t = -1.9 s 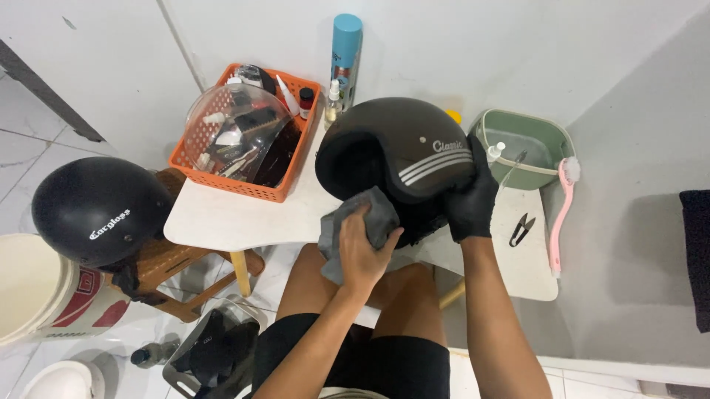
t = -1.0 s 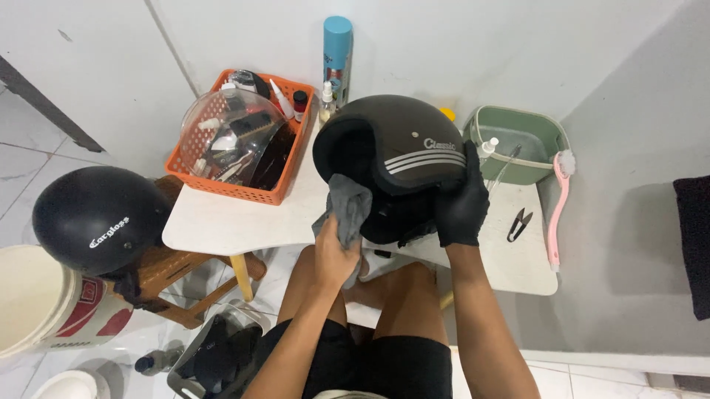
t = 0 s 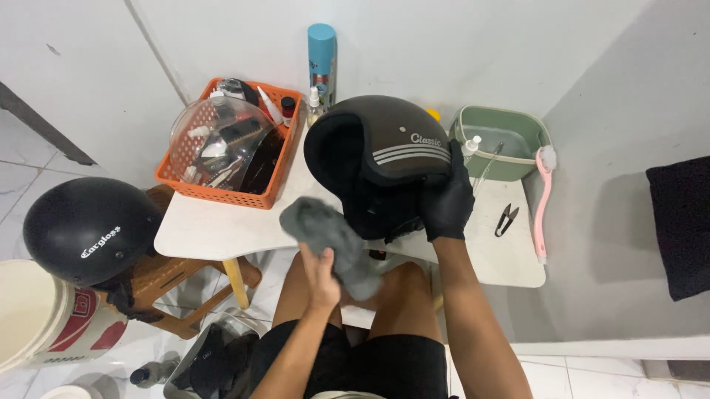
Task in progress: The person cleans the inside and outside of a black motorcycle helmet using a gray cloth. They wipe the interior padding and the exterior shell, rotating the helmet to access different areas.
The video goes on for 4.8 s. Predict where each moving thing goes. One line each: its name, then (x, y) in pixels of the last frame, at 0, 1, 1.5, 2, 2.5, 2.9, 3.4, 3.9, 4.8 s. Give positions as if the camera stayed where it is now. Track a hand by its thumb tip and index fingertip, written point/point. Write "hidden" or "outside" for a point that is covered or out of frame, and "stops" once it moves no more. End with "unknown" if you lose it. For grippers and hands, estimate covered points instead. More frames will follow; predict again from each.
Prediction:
gray cloth: (330, 243) (345, 216) (334, 238) (282, 256) (361, 225) (353, 230) (346, 224) (343, 231) (346, 232)
left hand: (331, 246)/(311, 229) (355, 232)/(340, 202) (344, 229)/(331, 207) (306, 260)/(298, 244) (367, 232)/(353, 206) (346, 221)/(350, 212) (346, 232)/(349, 212) (353, 241)/(351, 251) (344, 249)/(349, 250)

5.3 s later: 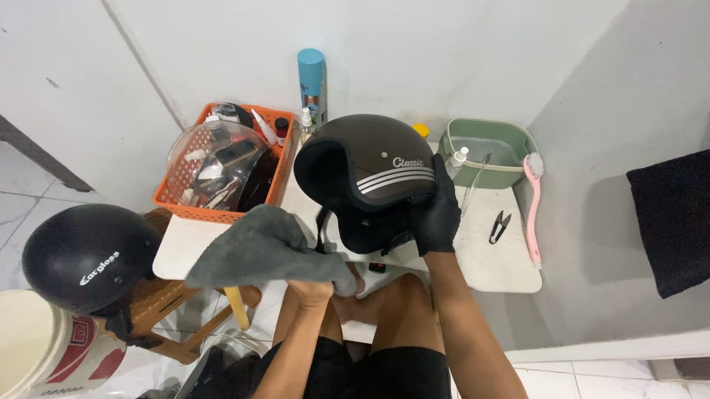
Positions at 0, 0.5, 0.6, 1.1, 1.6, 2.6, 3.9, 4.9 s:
gray cloth: (270, 253) (367, 253) (368, 249) (370, 256) (364, 254) (358, 244) (343, 237) (344, 244)
left hand: (316, 248)/(298, 231) (382, 253)/(371, 229) (380, 249)/(372, 232) (383, 228)/(377, 240) (371, 239)/(369, 240) (360, 263)/(350, 261) (341, 256)/(343, 234) (345, 223)/(338, 213)
right hand: (411, 193)/(438, 155) (410, 195)/(436, 155) (405, 196)/(433, 154) (411, 195)/(437, 155) (408, 197)/(435, 156) (414, 198)/(438, 159) (421, 193)/(446, 156) (424, 183)/(444, 150)

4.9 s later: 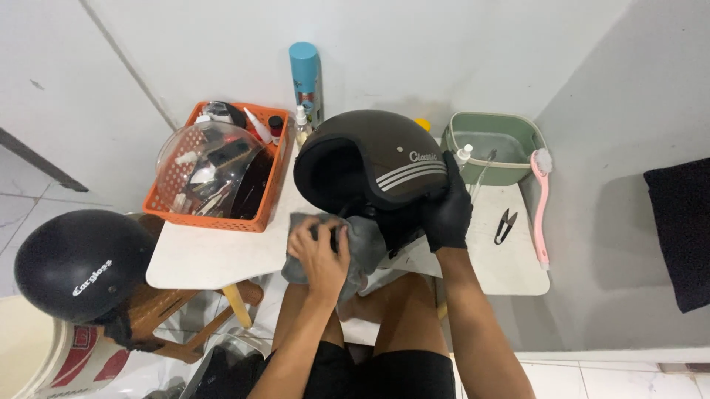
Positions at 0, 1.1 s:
gray cloth: (342, 253) (294, 244)
left hand: (342, 230)/(336, 220) (300, 225)/(289, 202)

